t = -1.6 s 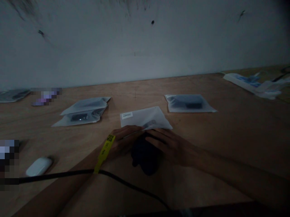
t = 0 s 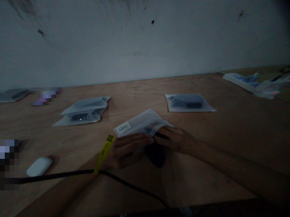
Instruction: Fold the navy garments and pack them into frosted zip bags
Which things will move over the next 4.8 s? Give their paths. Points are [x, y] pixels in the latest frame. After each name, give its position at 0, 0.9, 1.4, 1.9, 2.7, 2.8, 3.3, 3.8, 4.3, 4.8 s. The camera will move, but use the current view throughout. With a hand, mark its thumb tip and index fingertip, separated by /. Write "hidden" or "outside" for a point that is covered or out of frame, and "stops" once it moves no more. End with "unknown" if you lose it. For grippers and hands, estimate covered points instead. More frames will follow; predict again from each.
navy garment: [154, 147] [150, 129] [148, 126] [149, 124] [146, 126] [147, 125] [146, 124] [145, 124] [146, 123] [144, 124]
frosted zip bag: [143, 125] [146, 125] [147, 125] [149, 126] [149, 125] [150, 125] [149, 124] [147, 123] [148, 124] [144, 125]
left hand: [142, 154]/[154, 143] [141, 151]/[152, 141] [136, 150]/[147, 141] [139, 146]/[148, 134] [138, 145]/[151, 133] [139, 145]/[151, 132] [138, 143]/[151, 133] [134, 143]/[147, 136] [142, 147]/[152, 136] [133, 145]/[143, 139]
right hand: [160, 138]/[152, 137] [163, 134]/[156, 132] [156, 140]/[153, 130] [161, 137]/[156, 135] [159, 144]/[152, 141] [157, 154]/[150, 151] [138, 160]/[135, 157] [155, 147]/[152, 145] [154, 150]/[151, 149] [159, 140]/[158, 141]

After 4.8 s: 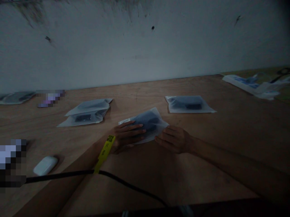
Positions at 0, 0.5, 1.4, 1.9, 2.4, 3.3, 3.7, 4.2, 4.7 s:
navy garment: [145, 124] [143, 123] [143, 127] [104, 99] [90, 105] [87, 108] [87, 108] [87, 108] hidden
frosted zip bag: [145, 125] [143, 124] [142, 126] [104, 103] [89, 105] [84, 108] stops
left hand: [135, 145]/[144, 139] [129, 137]/[139, 135] [130, 129]/[142, 120] [98, 111]/[102, 99] [82, 112]/[84, 103] [140, 146]/[148, 131] stops
right hand: [159, 141]/[159, 142] [166, 133]/[168, 135] [162, 144]/[159, 144] [162, 143]/[157, 140] [161, 135]/[154, 130] [159, 136]/[153, 125] [159, 136]/[153, 124] [162, 130]/[155, 117] [175, 109]/[179, 99]

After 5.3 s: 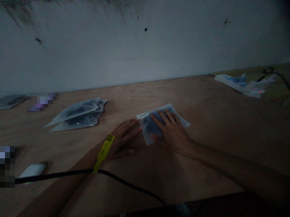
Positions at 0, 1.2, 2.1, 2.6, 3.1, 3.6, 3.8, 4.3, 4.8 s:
frosted zip bag: [161, 122] [138, 123] [141, 126] [143, 126] [140, 125] stops
navy garment: [159, 123] [139, 123] [141, 125] [143, 125] [140, 125] stops
left hand: [136, 153]/[142, 129] [126, 134]/[135, 125] [131, 139]/[143, 133] [134, 140]/[144, 132] [128, 136]/[137, 129] [134, 150]/[144, 143] [135, 149]/[145, 145] [135, 144]/[141, 142] [135, 141]/[139, 140]
right hand: [152, 135]/[153, 116] [159, 133]/[158, 132] [156, 138]/[156, 138] [152, 141]/[152, 141] [156, 139]/[152, 136] [155, 138]/[154, 139] [155, 139]/[154, 140] [153, 143]/[152, 143] [153, 140]/[154, 141]

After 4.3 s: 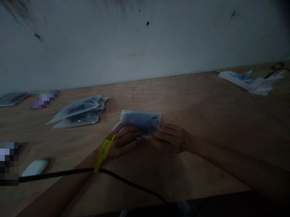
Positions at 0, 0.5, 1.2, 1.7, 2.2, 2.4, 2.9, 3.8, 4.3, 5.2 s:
frosted zip bag: [140, 124] [140, 124] [139, 121] [140, 122] [144, 123] [144, 124] [150, 121] [144, 120] [139, 109] [137, 106]
navy garment: [141, 123] [141, 123] [139, 121] [140, 122] [144, 122] [144, 123] [151, 123] [147, 156] [148, 142] [153, 140]
left hand: [136, 142]/[142, 140] [137, 138]/[140, 138] [120, 138]/[117, 139] [129, 134]/[128, 135] [130, 134]/[132, 135] [133, 136]/[134, 137] [140, 141]/[146, 128] [131, 136]/[137, 123] [128, 128]/[133, 119] [136, 146]/[140, 123]
right hand: [155, 141]/[153, 141] [155, 138]/[155, 139] [160, 132]/[161, 133] [158, 141]/[154, 139] [156, 146]/[146, 142] [155, 138]/[146, 133] [157, 130]/[153, 129] [163, 172]/[155, 169] [157, 150]/[150, 140] [160, 153]/[150, 135]

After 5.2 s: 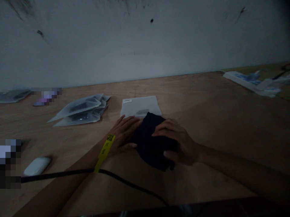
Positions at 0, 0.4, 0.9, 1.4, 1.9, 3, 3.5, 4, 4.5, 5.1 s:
navy garment: [155, 141] [154, 137] [157, 134] [149, 131] [149, 126] [151, 158] [155, 153] [152, 144] [151, 142] [151, 142]
left hand: [138, 146]/[142, 123] [137, 144]/[142, 124] [137, 141]/[138, 132] [130, 142]/[123, 146] [117, 128]/[122, 119] [85, 161]/[109, 156] [128, 140]/[133, 129] [128, 158]/[139, 131] [131, 166]/[143, 135] unknown
right hand: [162, 155]/[153, 136] [158, 147]/[152, 143] [166, 127]/[161, 113] [174, 115]/[176, 114] [178, 118]/[173, 104] [230, 159]/[193, 158] [169, 131]/[164, 125] [167, 149]/[156, 127] [166, 156]/[154, 129] [167, 155]/[154, 129]

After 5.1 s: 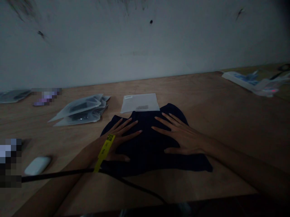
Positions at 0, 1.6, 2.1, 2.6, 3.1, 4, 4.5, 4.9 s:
navy garment: [150, 141] [150, 144] [148, 133] [149, 134] [148, 132] [149, 130] stops
right hand: [166, 154]/[154, 128] [190, 144]/[170, 136] [177, 117]/[174, 111] [175, 126]/[169, 117] [164, 133]/[161, 117] [172, 131]/[170, 130] [164, 140]/[160, 118] [169, 124]/[163, 114]

